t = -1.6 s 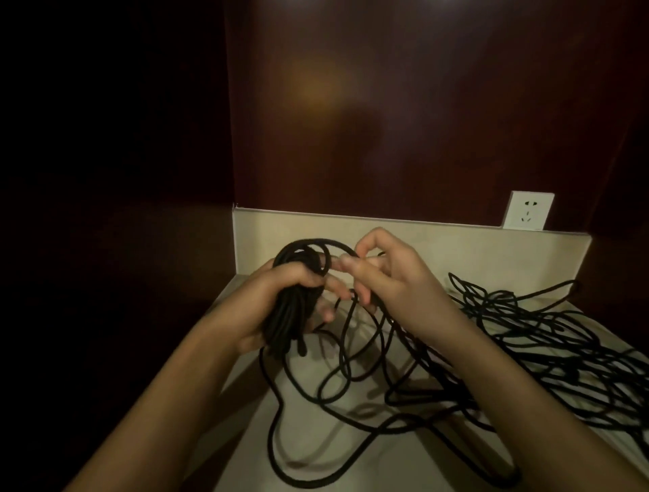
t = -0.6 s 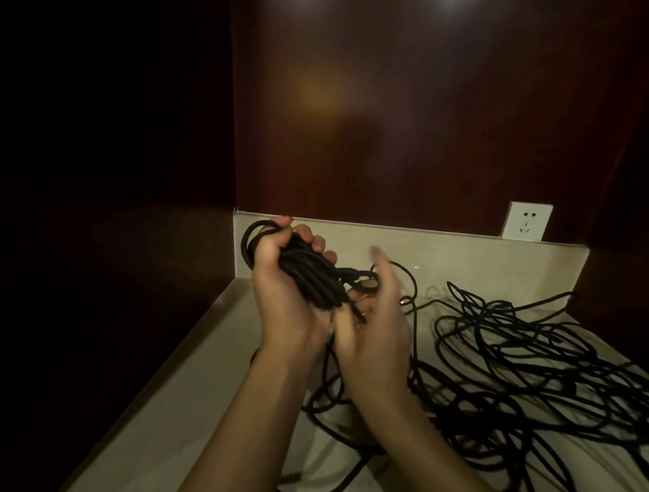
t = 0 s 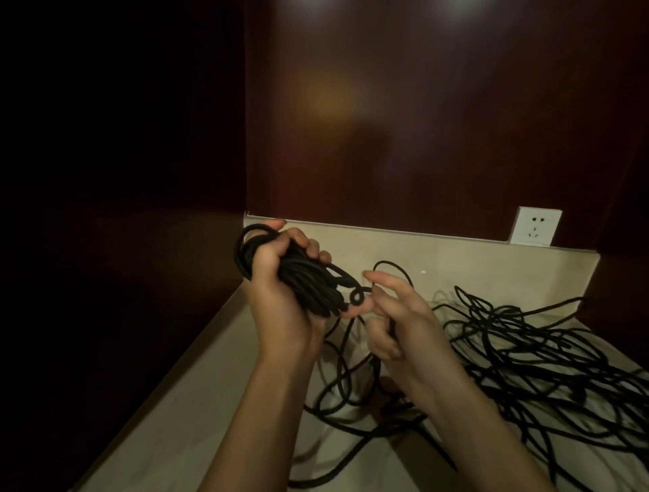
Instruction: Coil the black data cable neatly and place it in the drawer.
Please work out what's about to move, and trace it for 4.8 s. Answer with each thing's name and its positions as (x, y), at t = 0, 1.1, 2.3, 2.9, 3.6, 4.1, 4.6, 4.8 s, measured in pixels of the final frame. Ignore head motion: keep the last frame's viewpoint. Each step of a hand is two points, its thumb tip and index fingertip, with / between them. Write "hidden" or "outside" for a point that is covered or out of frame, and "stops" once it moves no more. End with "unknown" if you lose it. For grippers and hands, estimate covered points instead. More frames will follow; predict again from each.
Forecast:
black data cable: (304, 278) (321, 291) (339, 285) (360, 289) (367, 358) (348, 292) (369, 297) (333, 318)
left hand: (293, 237)/(289, 228) (312, 243)/(315, 235) (333, 239)/(327, 229) (383, 280)/(370, 262) (394, 387)/(386, 367) (355, 296)/(344, 268) (388, 274)/(388, 278) (366, 311)/(384, 313)
right hand: (373, 290)/(360, 278) (362, 320)/(344, 322) (373, 321)/(362, 335) (382, 365)/(386, 362) (385, 351)/(392, 334) (411, 303)/(399, 291) (410, 232)/(394, 223) (404, 263)/(387, 243)

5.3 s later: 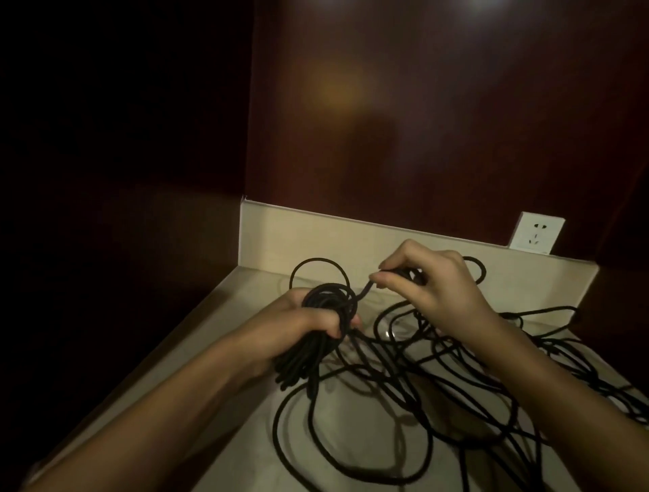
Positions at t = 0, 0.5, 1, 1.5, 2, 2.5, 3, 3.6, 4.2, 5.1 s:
black data cable: (309, 345) (309, 324) (297, 302) (311, 295) (342, 295) (319, 259) (347, 239) (351, 175) (336, 144) (284, 186)
left hand: (343, 332)/(361, 321) (334, 312)/(358, 293) (316, 261)/(344, 256) (327, 264)/(343, 247) (354, 271)/(386, 253) (324, 227)/(335, 200) (341, 203)/(341, 176) (346, 147)/(348, 131) (322, 120)/(315, 102) (274, 161)/(273, 145)
right hand: (371, 274)/(380, 271) (373, 261)/(377, 245) (386, 278)/(383, 264) (400, 246)/(379, 258) (368, 230)/(389, 245) (350, 247)/(358, 275) (394, 222)/(377, 234) (390, 183)/(399, 193) (379, 117)/(373, 85) (338, 199)/(343, 192)

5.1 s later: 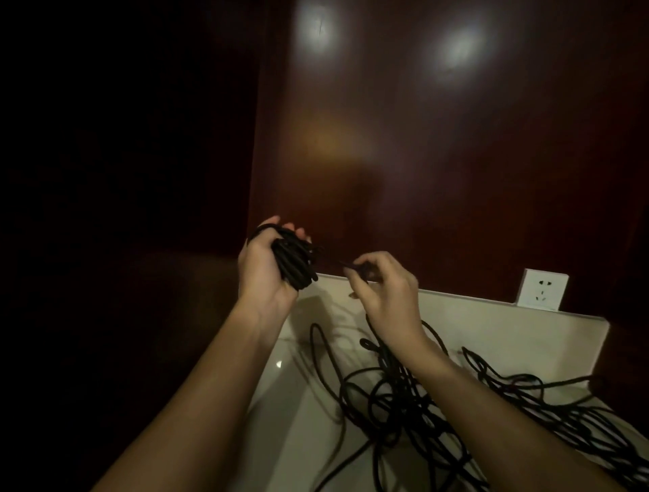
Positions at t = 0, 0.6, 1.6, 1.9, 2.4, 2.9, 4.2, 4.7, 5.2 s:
black data cable: (292, 259) (345, 307) (318, 271) (304, 272) (390, 393) (419, 371) (312, 295) (304, 332) (312, 356)
left hand: (282, 234)/(281, 218) (338, 276)/(344, 248) (300, 249)/(298, 234) (279, 248)/(266, 229) (331, 274)/(337, 241) (335, 325)/(343, 308) (317, 265)/(323, 246) (319, 298)/(326, 268) (332, 365)/(351, 326)
right hand: (349, 271)/(354, 264) (371, 280)/(362, 289) (339, 307)/(359, 307) (303, 318)/(318, 346) (345, 360)/(336, 355) (409, 310)/(391, 302) (388, 315)/(383, 321) (432, 317)/(430, 334) (431, 340)/(435, 350)

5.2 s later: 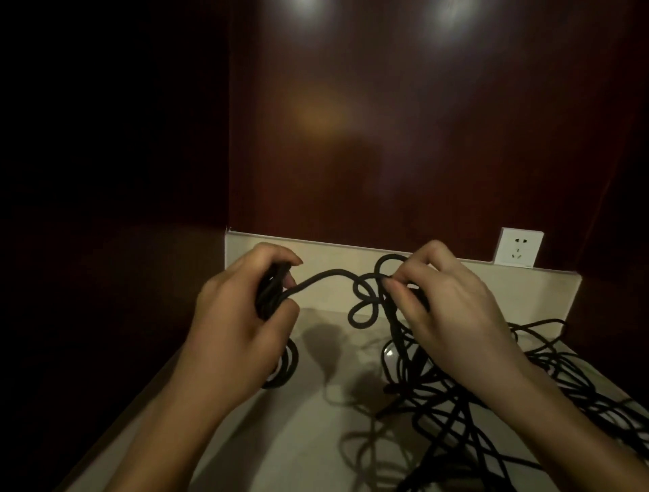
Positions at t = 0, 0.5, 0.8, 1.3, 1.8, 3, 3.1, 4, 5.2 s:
black data cable: (272, 296) (360, 305) (355, 323) (349, 329) (360, 335) (341, 359) (337, 354) (337, 273) (368, 280)
left hand: (288, 302)/(305, 267) (343, 339)/(345, 304) (361, 341)/(360, 298) (362, 335)/(360, 278) (374, 339)/(374, 280) (355, 303)/(339, 270) (346, 294)/(331, 265) (371, 255)/(361, 238) (333, 241)/(315, 221)
right hand: (384, 279)/(391, 292) (369, 284)/(376, 298) (363, 292)/(359, 304) (382, 316)/(364, 315) (374, 332)/(355, 323) (344, 317)/(338, 299) (335, 315)/(334, 294) (353, 307)/(334, 277) (348, 290)/(346, 286)

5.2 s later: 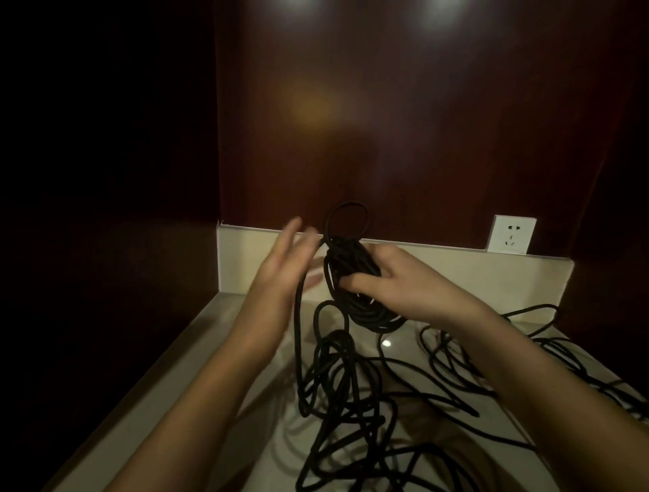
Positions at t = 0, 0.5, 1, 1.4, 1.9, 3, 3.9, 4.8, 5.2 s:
black data cable: (357, 269) (385, 296) (391, 306) (419, 317) (428, 294) (334, 281) (257, 325) (232, 304) (263, 311)
left hand: (319, 229)/(303, 211) (305, 242)/(323, 224) (313, 244)/(325, 232) (324, 241)/(343, 258) (350, 284)/(331, 287) (384, 271)/(361, 280) (292, 297)/(308, 294) (246, 272)/(257, 252) (272, 291)/(287, 267)
right hand: (337, 279)/(336, 276) (365, 280)/(353, 267) (380, 292)/(353, 288) (393, 303)/(376, 299) (403, 266)/(386, 275) (332, 308)/(327, 295) (308, 316)/(325, 265) (337, 265)/(327, 258) (359, 228)/(361, 234)

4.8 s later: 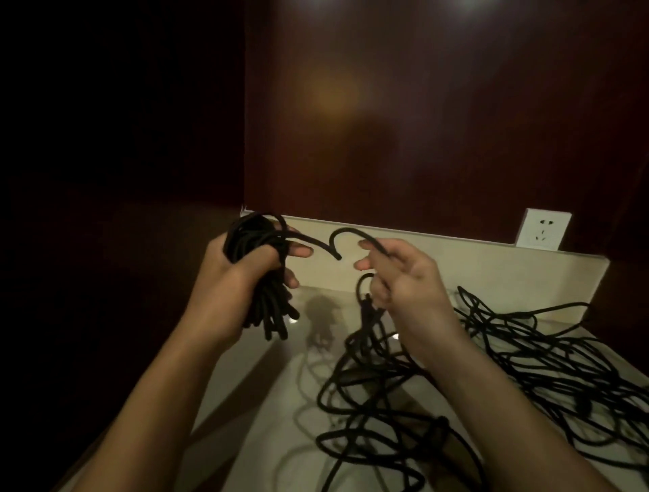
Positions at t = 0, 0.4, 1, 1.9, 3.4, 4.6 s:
black data cable: (266, 286) (293, 295) (279, 258) (263, 248) (324, 347) (332, 338)
left hand: (281, 255)/(291, 236) (307, 274)/(321, 252) (267, 223)/(272, 210) (247, 206)/(245, 197) (330, 402)/(353, 349) (349, 359)/(341, 309)
right hand: (369, 252)/(359, 245) (390, 216)/(390, 222) (286, 309)/(298, 300) (282, 332)/(265, 329) (324, 365)/(326, 335) (347, 339)/(338, 327)

